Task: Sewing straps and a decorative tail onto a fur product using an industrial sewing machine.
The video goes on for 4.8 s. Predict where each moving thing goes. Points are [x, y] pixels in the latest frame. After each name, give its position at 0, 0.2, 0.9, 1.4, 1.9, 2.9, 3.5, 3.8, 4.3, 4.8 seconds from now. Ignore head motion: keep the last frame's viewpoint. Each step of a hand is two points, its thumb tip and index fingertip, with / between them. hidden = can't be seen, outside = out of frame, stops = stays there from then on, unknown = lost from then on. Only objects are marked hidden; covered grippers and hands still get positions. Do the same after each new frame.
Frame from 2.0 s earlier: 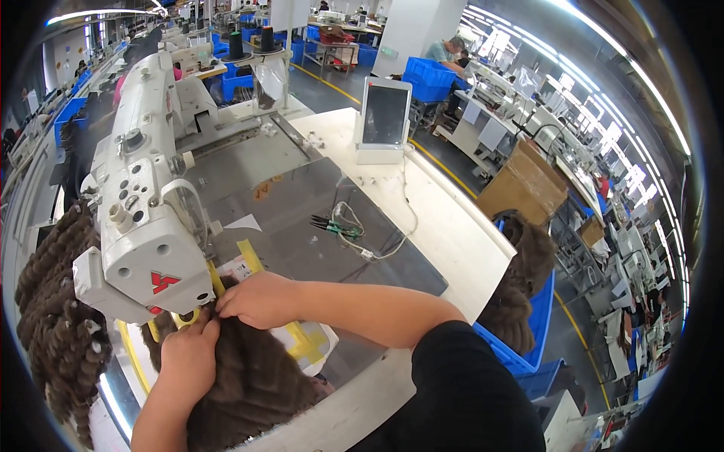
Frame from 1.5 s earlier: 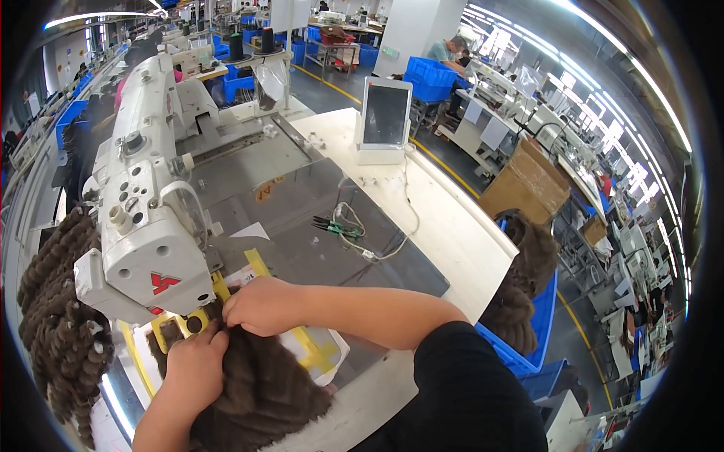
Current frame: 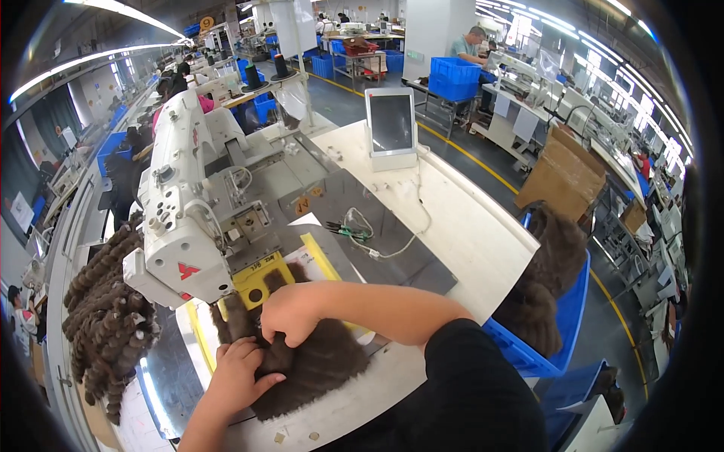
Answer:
brown fur bag panel with fur handle: [296, 350] [301, 351] [303, 353] [499, 265] [547, 278] hidden hidden hidden hidden hidden
left hand: [278, 378]/[262, 364] [280, 367]/[268, 358] [293, 397]/[293, 385] [306, 385]/[299, 364] [301, 371]/[299, 353] [129, 451]/outside unknown
right hand: [293, 338]/[277, 340] [306, 337]/[298, 333] [320, 318]/[311, 303] [532, 230]/[516, 206] [545, 274]/[549, 281] [417, 279]/[416, 275] [412, 283]/[411, 279] [409, 283]/[408, 280] [411, 284]/[410, 283] [406, 289]/[403, 289]

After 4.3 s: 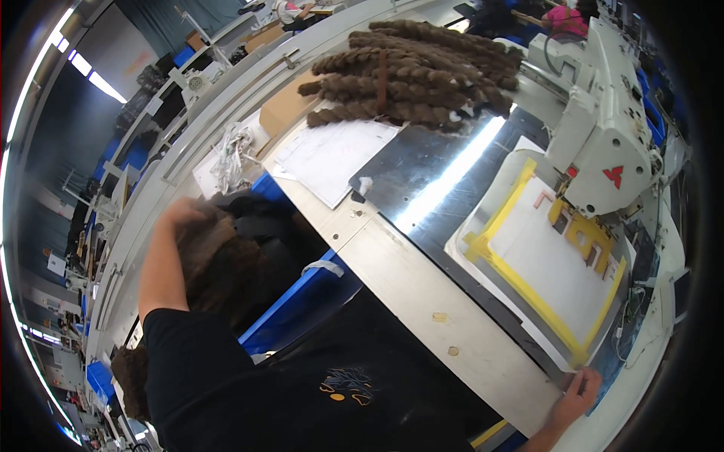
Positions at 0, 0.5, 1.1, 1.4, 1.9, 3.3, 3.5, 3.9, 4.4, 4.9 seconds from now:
brown chevron fur panel with black straps: [209, 249] [206, 249] [250, 194] [485, 169] [515, 336] [498, 335] [497, 336] [508, 325] [514, 314] [513, 325]
left hand: [200, 221]/[204, 211] [184, 210]/[189, 209] [231, 131]/[226, 133] [444, 102]/[450, 76] [528, 288]/[559, 241] [534, 221]/[531, 200] [532, 215]/[534, 197] [534, 196]/[538, 181] [528, 185]/[521, 164] [525, 254]/[527, 232]
right hand: [584, 374]/[584, 373] [583, 372]/[583, 370] [588, 363]/[589, 361] [566, 344]/[597, 298] [572, 363]/[580, 334] [603, 296]/[599, 291] [605, 289]/[600, 287] [610, 279]/[611, 275] [614, 269]/[628, 260] [584, 310]/[586, 308]

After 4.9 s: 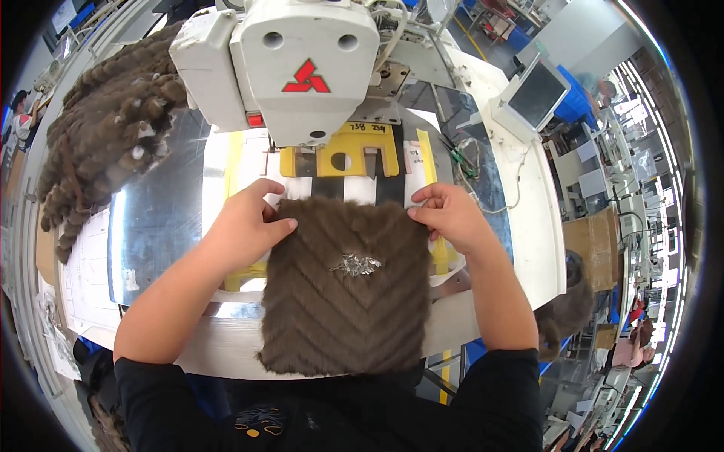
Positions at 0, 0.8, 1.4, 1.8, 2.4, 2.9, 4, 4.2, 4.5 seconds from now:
brown chevron fur panel with black straps: [346, 285] [346, 286] [342, 269] [346, 272] [347, 270] [342, 259] [342, 244] [341, 245] [341, 251]
left hand: [293, 225]/[282, 197] [289, 244]/[286, 219] [276, 230]/[274, 200] [285, 232]/[285, 206] [284, 232]/[286, 206] [274, 218]/[273, 194] [270, 187]/[268, 164] [265, 192]/[263, 162] [265, 198]/[264, 179]
right hand: [412, 212]/[413, 204] [439, 242]/[449, 217] [406, 226]/[410, 203] [418, 235]/[423, 219] [412, 139]/[403, 138] [422, 158]/[422, 140] [402, 186]/[399, 168] [404, 185]/[402, 156] [399, 201]/[398, 176]

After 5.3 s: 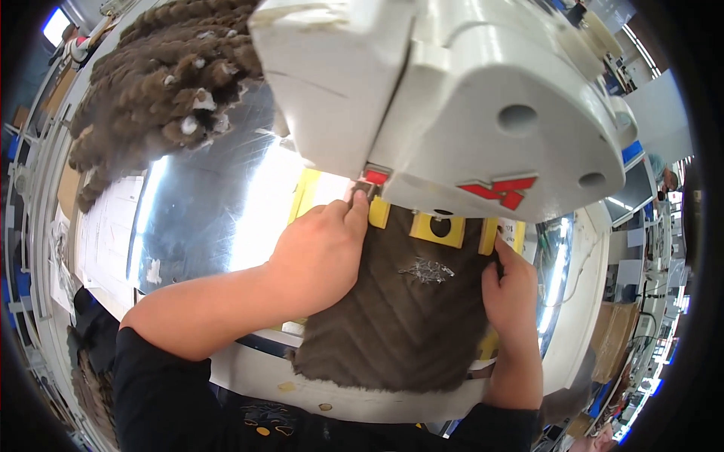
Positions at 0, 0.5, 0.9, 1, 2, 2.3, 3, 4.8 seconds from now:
brown chevron fur panel with black straps: [402, 303] [411, 321] [448, 332] [447, 331] [470, 424] stops
long twisted brown fur strip: hidden hidden hidden hidden [148, 111] [149, 93] [404, 375] [391, 385]
left hand: [347, 238]/[354, 196] [346, 224]/[355, 190] [342, 219]/[351, 189] [341, 218]/[351, 189] [148, 115]/[151, 107] [158, 102]/[149, 92] [402, 374]/[427, 341] [401, 381]/[424, 363]
right hand: [494, 267]/[495, 236] [493, 258]/[494, 229] [491, 259]/[491, 231] [491, 260]/[490, 232] [486, 251]/[490, 220] [485, 249]/[489, 220] [505, 371]/[522, 315] [473, 390]/[467, 361]

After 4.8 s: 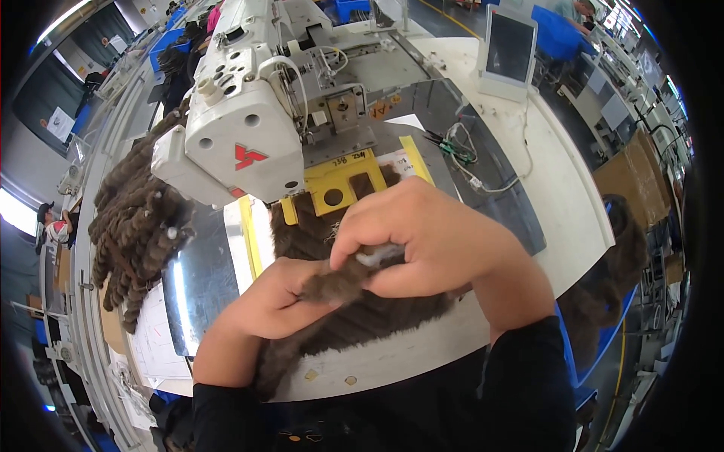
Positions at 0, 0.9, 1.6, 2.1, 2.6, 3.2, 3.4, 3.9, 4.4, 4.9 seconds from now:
long twisted brown fur strip: [308, 303] [309, 299] [306, 299] [309, 300] [358, 196] [340, 158] [315, 172] [321, 206] [219, 249] [227, 268]
left hand: [337, 308]/[352, 288] [317, 300]/[309, 287] [337, 294]/[318, 285] [342, 297]/[334, 286] [338, 281]/[321, 269] [257, 244]/[225, 200] [234, 256]/[203, 207] [281, 291]/[235, 249] [203, 262]/[183, 235] [116, 218]/[124, 191]
right hand: [376, 281]/[336, 256] [390, 274]/[400, 247] [371, 246]/[345, 216] [358, 270]/[339, 230] [413, 128]/[397, 117] [450, 114]/[423, 94] [436, 117]/[421, 117] [403, 125]/[404, 140] [342, 253]/[331, 205] [347, 356]/[340, 334]

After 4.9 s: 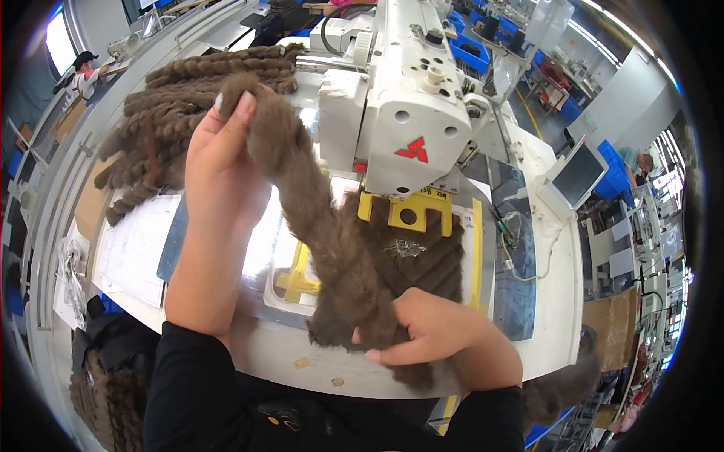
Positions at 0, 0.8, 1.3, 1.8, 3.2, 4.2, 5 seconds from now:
long twisted brown fur strip: [328, 232] [389, 318] [389, 316] [398, 319] [370, 294] stops
left hand: [230, 105]/[255, 86] [396, 301]/[398, 262] [388, 271]/[396, 257] [407, 303]/[418, 272] [363, 248]/[381, 225] [361, 234]/[371, 220] [360, 237]/[372, 223]
right hand: [374, 358]/[366, 336] [379, 286]/[381, 270] [380, 286]/[394, 250] [425, 286]/[444, 264] [383, 212]/[394, 191] [393, 204]/[396, 202] [399, 230]/[390, 214]

